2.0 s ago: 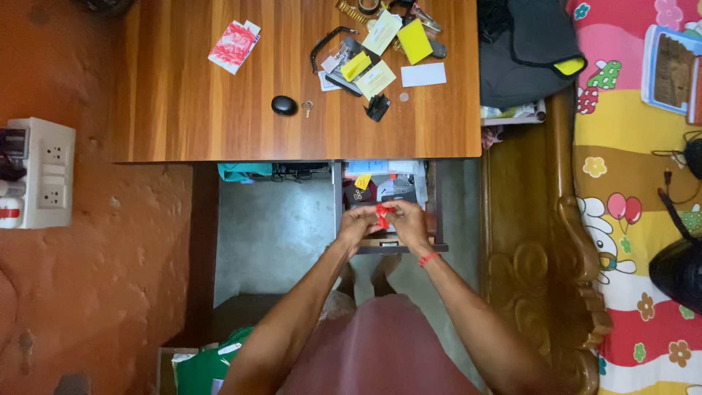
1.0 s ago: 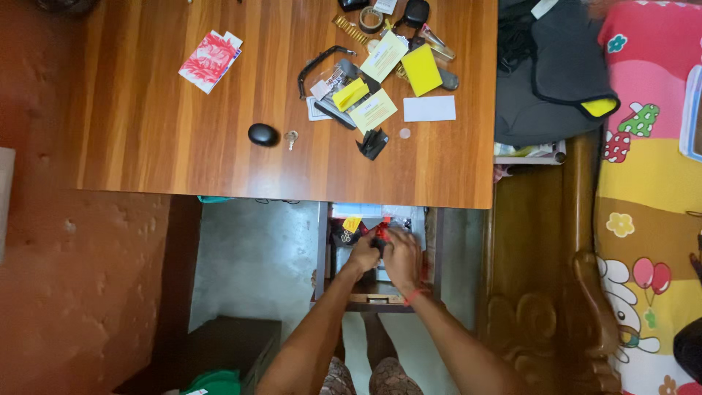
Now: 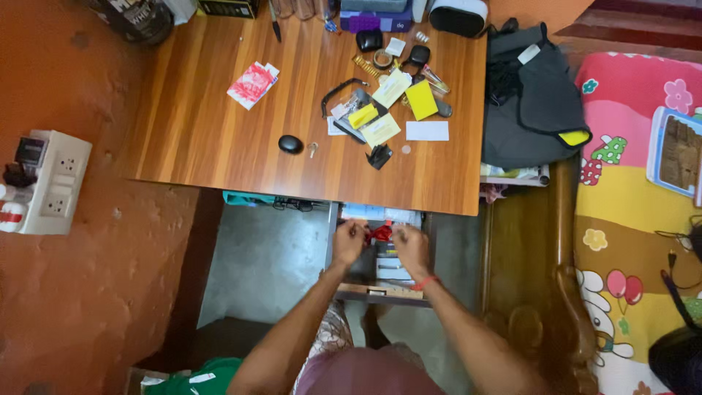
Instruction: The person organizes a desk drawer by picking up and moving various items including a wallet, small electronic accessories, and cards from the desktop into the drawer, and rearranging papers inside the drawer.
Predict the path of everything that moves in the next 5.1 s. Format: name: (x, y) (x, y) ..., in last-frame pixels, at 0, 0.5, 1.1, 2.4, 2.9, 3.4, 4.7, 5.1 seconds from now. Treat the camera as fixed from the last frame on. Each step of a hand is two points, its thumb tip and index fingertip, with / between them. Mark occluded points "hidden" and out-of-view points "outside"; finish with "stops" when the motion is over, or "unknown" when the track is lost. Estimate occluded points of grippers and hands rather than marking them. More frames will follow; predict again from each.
printed card with pale yellow back: (381, 129) (381, 130) (394, 143) (423, 186) (410, 200) (405, 210) (392, 246) (395, 253)
printed card with pale yellow back: (392, 88) (392, 88) (390, 86) (394, 191) (382, 211) (381, 216) (387, 247) (391, 254)
left hand: (361, 226)/(367, 226) (356, 153)/(357, 148) (395, 103)/(383, 74) (386, 179)/(401, 179) (375, 197)/(390, 198) (346, 196)/(390, 197) (377, 227)/(395, 228) (384, 239)/(398, 237)
right hand: (395, 231)/(395, 228) (378, 138)/(394, 124) (378, 150)/(406, 132) (435, 196)/(439, 192) (420, 212)/(423, 212) (417, 223)/(420, 222) (387, 274)/(394, 223) (389, 280)/(394, 230)

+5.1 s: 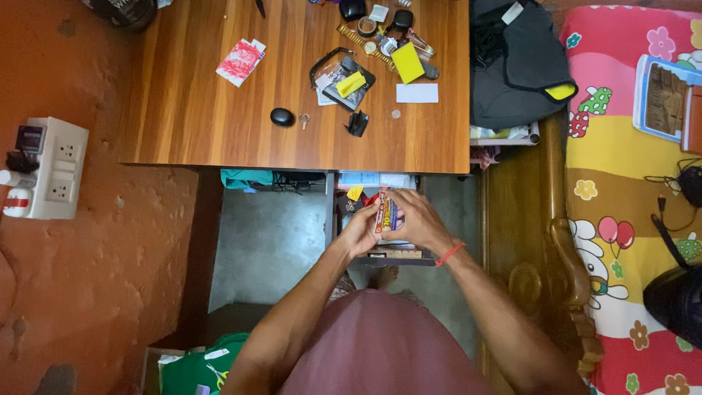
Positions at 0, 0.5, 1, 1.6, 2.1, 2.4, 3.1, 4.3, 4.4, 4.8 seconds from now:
printed card with pale yellow back: (387, 213) (386, 223) (379, 232) (370, 224) (361, 204) (355, 202) stops
printed card with pale yellow back: (384, 213) (383, 223) (378, 232) (370, 224) (361, 204) (355, 202) stops
dark plastic accessory packet: (348, 84) (348, 84) (348, 84) (348, 84) (348, 84) (348, 84) (348, 84) (372, 82) (370, 94) (378, 152)
left hand: (376, 201)/(390, 199) (379, 206)/(393, 211) (381, 221)/(388, 220) (359, 224)/(364, 227) (354, 223)/(354, 222) (354, 226)/(351, 220) (333, 152)/(336, 150) (329, 96)/(330, 94) (341, 101)/(346, 100) (370, 157)/(372, 157)
right hand: (383, 237)/(385, 189) (379, 242)/(387, 195) (374, 251)/(386, 205) (386, 223)/(384, 219) (376, 214)/(375, 212) (371, 209)/(370, 209) (367, 150)/(369, 157) (391, 86)/(389, 89) (393, 97)/(392, 98) (379, 152)/(378, 149)

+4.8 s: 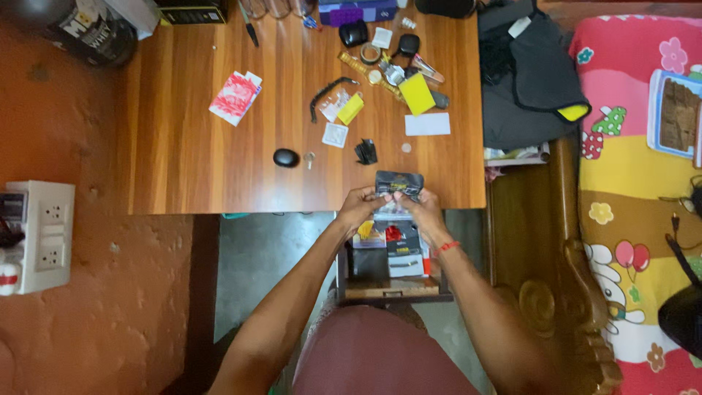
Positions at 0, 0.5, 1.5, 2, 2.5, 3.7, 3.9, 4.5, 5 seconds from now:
dark plastic accessory packet: (397, 195) (408, 253) stops
small folded yellow paper: (350, 109) (350, 109) (350, 109) (350, 109) (349, 105) (372, 148) (386, 172) (371, 250) hidden
left hand: (389, 199)/(390, 197) (393, 249)/(392, 250) (381, 206)/(385, 202) (338, 129)/(339, 123) (346, 122)/(346, 113) (377, 152)/(375, 157) (383, 173)/(384, 171) (359, 253)/(362, 246) (369, 257)/(359, 258)
right hand: (398, 194)/(396, 189) (413, 253)/(412, 245) (405, 195)/(403, 192) (380, 127)/(381, 124) (355, 113)/(360, 113) (383, 158)/(382, 155) (398, 175)/(396, 173) (378, 255)/(379, 253) (356, 266)/(357, 265)

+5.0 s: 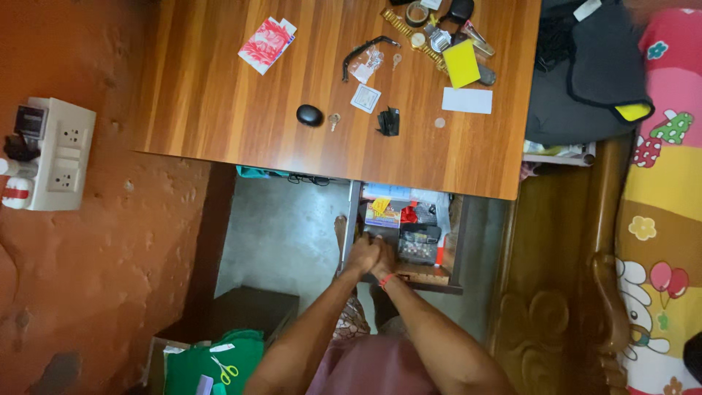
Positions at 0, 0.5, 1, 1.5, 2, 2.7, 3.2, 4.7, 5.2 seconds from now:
small folded yellow paper: hidden hidden hidden (411, 255) (397, 242) (441, 234) hidden (446, 237) (439, 230)
black leather wallet: (385, 238) (385, 238) (385, 236) (382, 242) (376, 234) (405, 241) (420, 239) (421, 232) (403, 220)
left hand: (379, 237)/(369, 237) (377, 230)/(364, 229) (371, 233)/(365, 229) (386, 248)/(362, 235) (388, 244)/(371, 237) (385, 226)/(386, 231) (400, 222)/(409, 220) (411, 268)/(401, 205) (363, 187)/(371, 190)
right hand: (364, 245)/(366, 244) (363, 234)/(367, 235) (364, 233)/(365, 237) (417, 247)/(418, 248) (403, 235)/(401, 235) (448, 225)/(444, 223) (440, 231)/(434, 222) (442, 230)/(434, 225) (429, 228)/(426, 219)

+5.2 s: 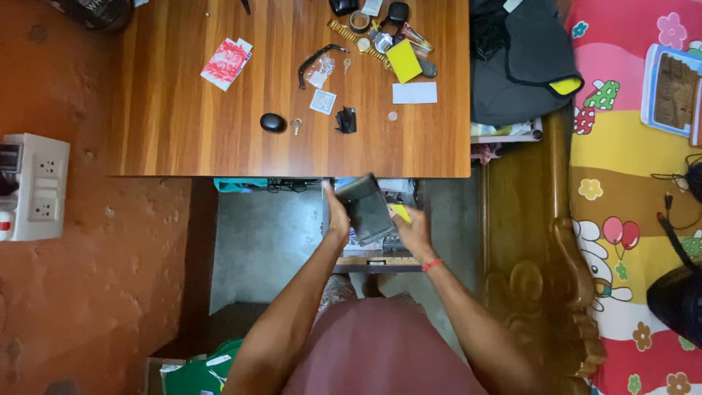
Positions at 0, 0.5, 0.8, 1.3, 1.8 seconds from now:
small folded yellow paper: (400, 213) (387, 221) (387, 195) (386, 187) (384, 189)
left hand: (324, 183)/(336, 186) (370, 186)/(335, 179) (365, 191)/(352, 178) (372, 200)/(353, 180) (377, 206)/(348, 184)
right hand: (392, 213)/(389, 205) (390, 225)/(382, 211) (386, 186)/(384, 182) (379, 187)/(384, 185) (389, 186)/(395, 180)

